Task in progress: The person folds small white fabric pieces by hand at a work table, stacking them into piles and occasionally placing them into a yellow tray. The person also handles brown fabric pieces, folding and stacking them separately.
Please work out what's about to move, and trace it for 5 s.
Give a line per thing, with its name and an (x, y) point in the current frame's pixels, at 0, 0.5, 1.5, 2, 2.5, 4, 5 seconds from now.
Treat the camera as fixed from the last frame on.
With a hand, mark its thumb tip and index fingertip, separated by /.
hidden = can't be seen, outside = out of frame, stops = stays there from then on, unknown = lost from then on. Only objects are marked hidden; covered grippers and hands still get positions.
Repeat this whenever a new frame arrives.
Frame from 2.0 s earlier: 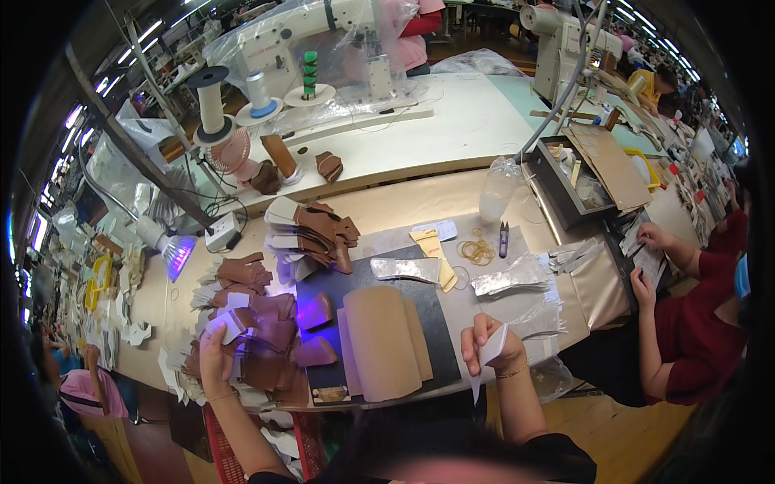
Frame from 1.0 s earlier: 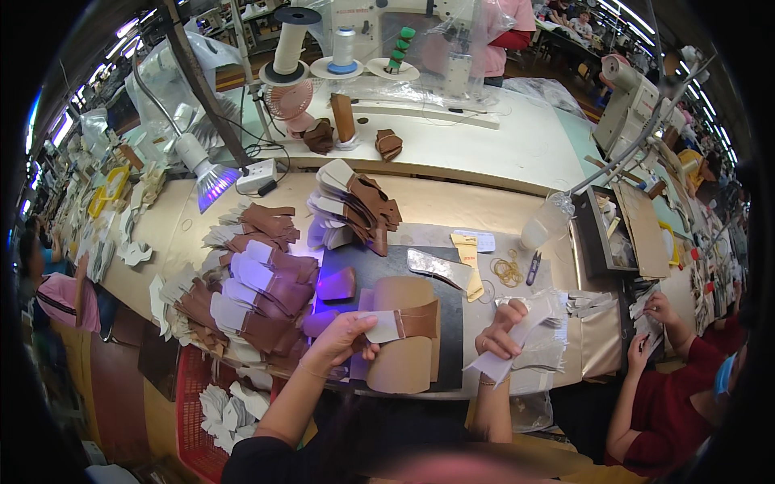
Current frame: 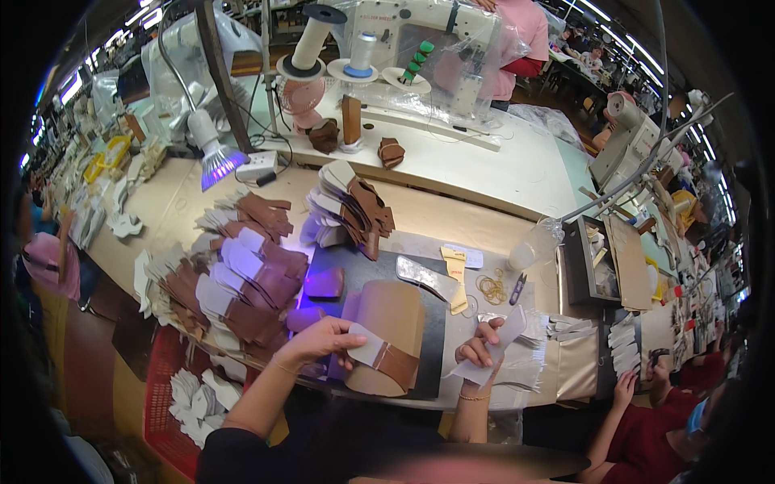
white fabric lining strip: (496, 345) (493, 334) (493, 337) (494, 338) (507, 329) (493, 360) (413, 350)
left hand: (364, 337)/(369, 345) (351, 328)/(360, 344) (352, 331)/(358, 343) (242, 353)/(342, 291) outside (350, 328)/(396, 325) (352, 341)/(352, 344)
right hand: (502, 332)/(500, 320) (498, 317)/(497, 303) (500, 317)/(500, 312) (504, 316)/(503, 312) (505, 329)/(503, 326) (510, 336)/(504, 333) (417, 344)/(427, 346)

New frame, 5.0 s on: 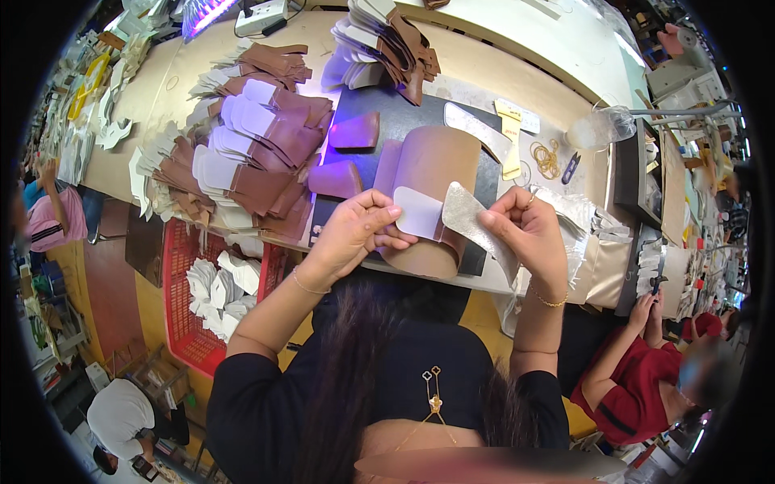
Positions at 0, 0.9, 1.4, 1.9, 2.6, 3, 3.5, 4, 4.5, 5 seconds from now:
white fabric lining strip: (472, 221) (423, 220) (425, 221) (438, 229) (397, 221) (402, 225) (477, 168) (455, 127) (475, 132) (469, 127)
brown leather piece with white end: hidden hidden hidden hidden hidden hidden hidden hidden (271, 121) (284, 101)
left hand: (394, 205)/(394, 208) (362, 190)/(400, 215) (393, 212)/(405, 220) (390, 214)/(398, 220) (384, 216)/(392, 210) (379, 218)/(390, 217) (455, 141)/(454, 140) (430, 104)/(408, 103) (454, 121)/(451, 103) (270, 123)/(246, 105)
right hand: (480, 215)/(489, 218) (427, 207)/(445, 210) (425, 209)/(442, 208) (473, 227)/(484, 205) (403, 262)/(423, 201) (423, 280)/(429, 212) (517, 249)/(526, 228) (552, 269)/(553, 255) (553, 266)/(556, 259) (553, 274)/(555, 269)

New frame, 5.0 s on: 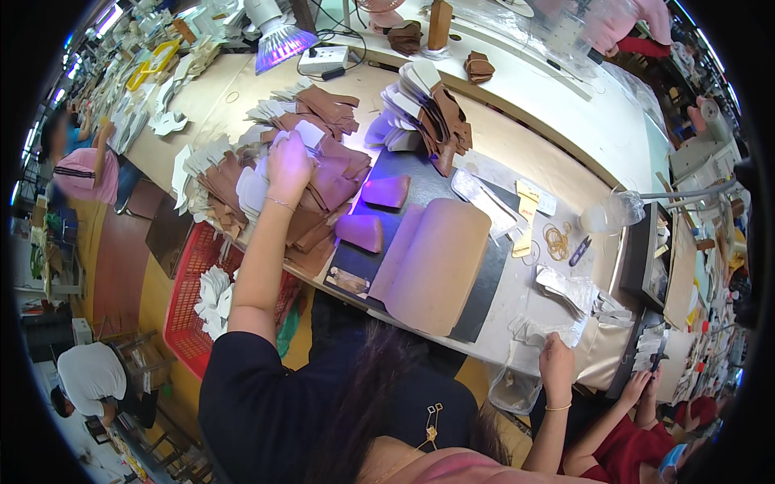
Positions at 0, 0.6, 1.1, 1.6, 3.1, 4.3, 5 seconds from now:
brown leather piece with white end: (329, 148) (324, 148) (370, 179) (445, 273) (440, 262) hidden hidden
white fabric lining strip: (539, 335) (535, 360) (538, 318) (492, 287) (437, 278) (440, 269) (442, 266)
left hand: (313, 164)/(295, 141) (318, 153)/(302, 155) (347, 172)/(349, 177) (423, 242)/(424, 269) (410, 258)/(411, 269) (428, 256)/(430, 265) (428, 255)/(434, 262)
right hand: (547, 351)/(549, 346) (539, 357)/(546, 352) (542, 319)/(548, 312) (507, 285)/(508, 286) (466, 283)/(481, 261) unknown

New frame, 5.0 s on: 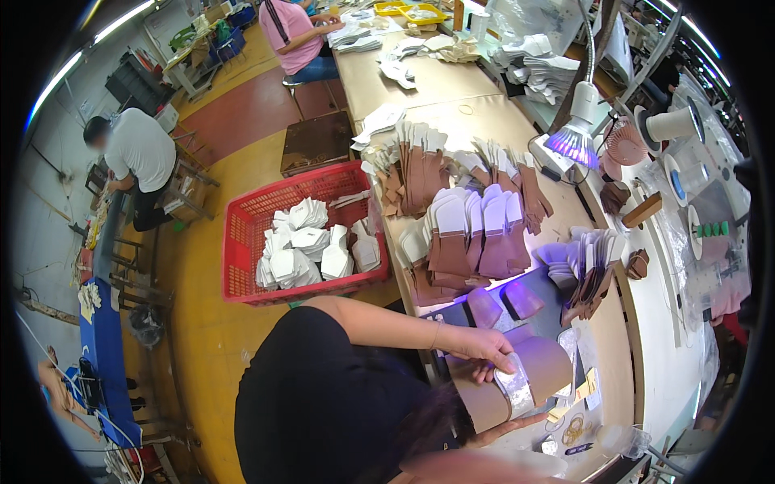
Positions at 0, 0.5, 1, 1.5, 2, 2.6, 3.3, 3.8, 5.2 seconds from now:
white fabric lining strip: (516, 385) (514, 387) (512, 386) (513, 386) (584, 399) (587, 375) (560, 367) (563, 361) (563, 361)
left hand: (513, 369)/(507, 375) (510, 369)/(505, 375) (507, 369)/(502, 375) (510, 371)/(505, 376) (583, 379)/(567, 378) (591, 340)/(579, 341) (548, 348)/(571, 352) (583, 332)/(610, 322) (496, 248)/(493, 235)

